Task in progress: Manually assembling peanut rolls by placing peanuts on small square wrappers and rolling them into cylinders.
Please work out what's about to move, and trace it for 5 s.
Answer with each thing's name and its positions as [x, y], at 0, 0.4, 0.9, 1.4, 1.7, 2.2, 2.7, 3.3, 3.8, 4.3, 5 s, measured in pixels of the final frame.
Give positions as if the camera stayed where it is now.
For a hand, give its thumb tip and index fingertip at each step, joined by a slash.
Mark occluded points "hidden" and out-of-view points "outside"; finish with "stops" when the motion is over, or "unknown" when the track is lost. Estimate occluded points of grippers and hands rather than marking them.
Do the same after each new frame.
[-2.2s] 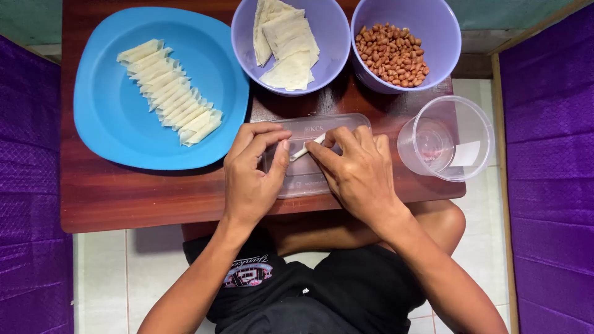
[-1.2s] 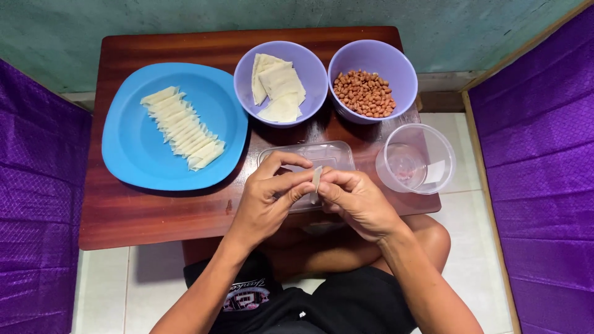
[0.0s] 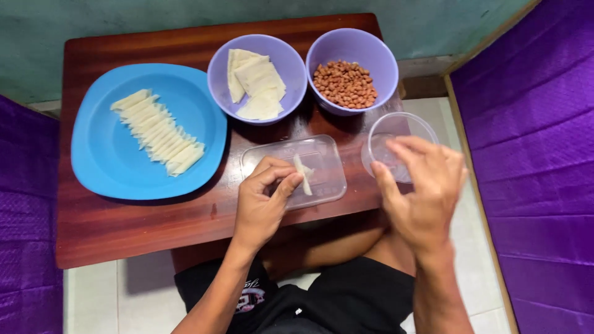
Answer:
rolled white peanut wrapper: [303, 174] [346, 163] [339, 175] [316, 168] [301, 173] [287, 193] [289, 197] [284, 170] [101, 92] [98, 92] [94, 92]
left hand: [304, 176]/[305, 174] [347, 163]/[348, 164] [342, 177]/[344, 175] [323, 178]/[319, 172] [315, 183]/[304, 175] [295, 196]/[295, 180] [278, 185]/[280, 181] [283, 198]/[282, 197] [41, 63]/[46, 59] [89, 81]/[94, 77] [70, 78]/[68, 66]
right hand: [372, 160]/[384, 146] [374, 172]/[384, 165] [344, 172]/[343, 173] [324, 180]/[319, 175] [315, 187]/[305, 185] [288, 190]/[282, 201] [290, 196]/[286, 202] [288, 171]/[281, 178] [118, 82]/[123, 79] [123, 73]/[123, 79] [120, 74]/[119, 74]

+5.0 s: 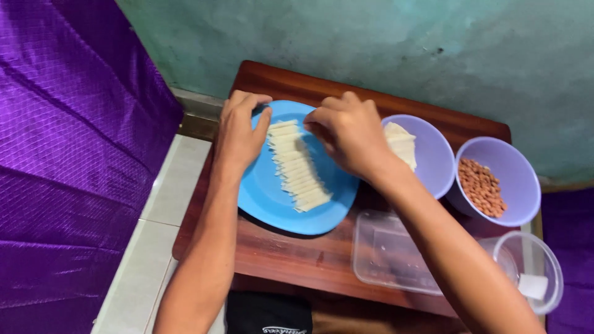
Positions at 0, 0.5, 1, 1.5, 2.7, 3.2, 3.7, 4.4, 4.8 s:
thin white wedge-shaped wrapper: [381, 185] [381, 185] [367, 185] [385, 168] [377, 165] [376, 171] [382, 176] [375, 172] [373, 173]
left hand: [269, 113]/[270, 103] [403, 141]/[412, 133] [404, 141]/[416, 137] [402, 140]/[409, 130] [370, 155]/[381, 137] stops
right hand: [314, 128]/[314, 128] [409, 187]/[406, 184] [393, 186]/[394, 177] [415, 174]/[415, 165] [390, 182]/[400, 165] [389, 187]/[392, 149] [402, 189]/[402, 171] [396, 174]/[402, 165] [399, 174]/[397, 168]

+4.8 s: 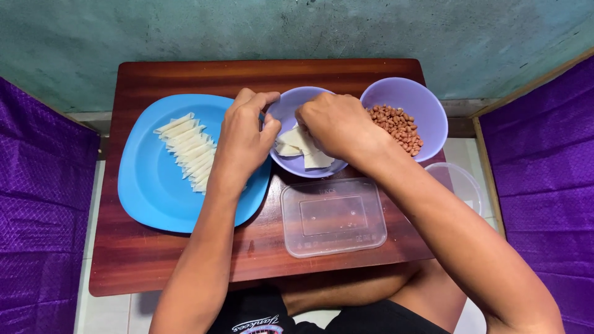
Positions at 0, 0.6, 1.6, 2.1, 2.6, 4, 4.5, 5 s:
thin white wedge-shaped wrapper: [297, 138] [302, 136] [313, 131] [314, 133] [325, 130] [378, 205] [351, 228] [338, 207]
left hand: [269, 118]/[278, 96] [289, 125]/[292, 118] [312, 124]/[315, 123] [313, 126]/[317, 106] [308, 127]/[314, 109] [364, 222]/[367, 173] [346, 238]/[349, 228] [323, 223]/[327, 214]
right hand: [315, 131]/[312, 126] [320, 129]/[314, 131] [325, 131]/[319, 119] [331, 137]/[325, 120] [349, 125]/[348, 108] [402, 183]/[387, 165] [368, 222]/[364, 188] [364, 213]/[353, 192]

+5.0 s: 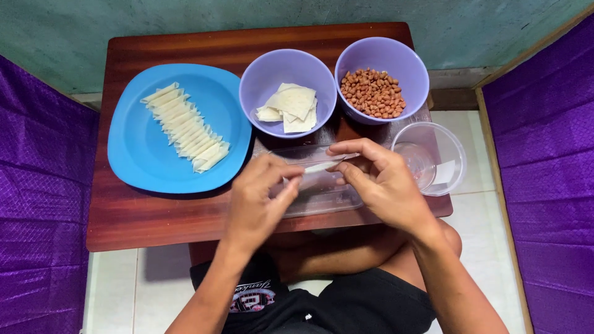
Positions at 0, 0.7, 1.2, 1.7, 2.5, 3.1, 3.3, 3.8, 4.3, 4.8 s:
thin white wedge-shaped wrapper: [321, 167] [312, 176] [312, 177] [315, 174] [317, 180] stops
left hand: [302, 181]/[305, 172] [301, 164]/[295, 133] [289, 135]/[280, 108] [313, 185]/[313, 183] [356, 117]/[361, 96] [356, 110]/[356, 100] [356, 109]/[354, 101] [359, 109]/[360, 100] [332, 161]/[334, 161] [313, 174]/[310, 168]
right hand: [344, 170]/[334, 149] [327, 180]/[319, 172] [324, 183]/[320, 174] [326, 185]/[324, 182] [389, 92]/[389, 79] [377, 80]/[369, 71] [389, 73]/[378, 66] [401, 87]/[392, 86] [353, 174]/[346, 171] [335, 177]/[330, 167]

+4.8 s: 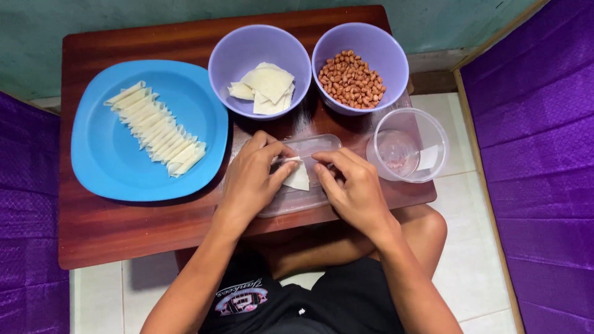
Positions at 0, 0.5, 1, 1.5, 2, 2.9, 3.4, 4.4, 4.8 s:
thin white wedge-shaped wrapper: [296, 173] [298, 165] [293, 167] [296, 169] [298, 174] [290, 169] [279, 167] [301, 163] [305, 175]
left hand: [295, 166]/[291, 160] [303, 172]/[285, 132] [292, 167]/[281, 137] [301, 173]/[290, 140] [307, 179]/[297, 145] [302, 173]/[291, 146] [293, 167]/[282, 143] [277, 157]/[278, 138] [296, 171]/[286, 146]
right hand: [317, 168]/[311, 158] [311, 171]/[311, 154] [313, 171]/[316, 152] [310, 178]/[315, 147] [306, 180]/[312, 143] [311, 174]/[314, 153] [321, 147]/[315, 126] [321, 165]/[325, 142] [318, 166]/[325, 146]

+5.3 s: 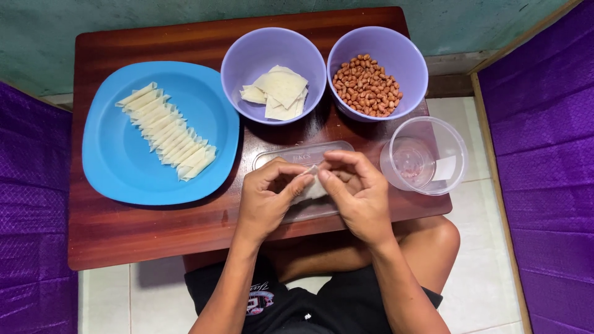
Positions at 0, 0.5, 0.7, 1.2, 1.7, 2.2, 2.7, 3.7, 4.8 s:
thin white wedge-shaped wrapper: [312, 183] [304, 178] [306, 177] [306, 206] [304, 215] [307, 220] [303, 216] [298, 200] [319, 148]
left hand: [314, 177]/[310, 169] [307, 169]/[308, 168] [309, 172]/[310, 172] [308, 205]/[304, 204] [308, 213]/[306, 213] [309, 216]/[306, 216] [305, 213]/[304, 213] [301, 197]/[304, 196] [316, 148]/[320, 141]
right hand: [321, 174]/[325, 151] [310, 179]/[310, 164] [308, 180]/[307, 165] [288, 224]/[294, 220] [287, 228]/[297, 224] [281, 231]/[294, 223] [278, 237]/[293, 226] [283, 237]/[292, 221] [331, 146]/[328, 150]

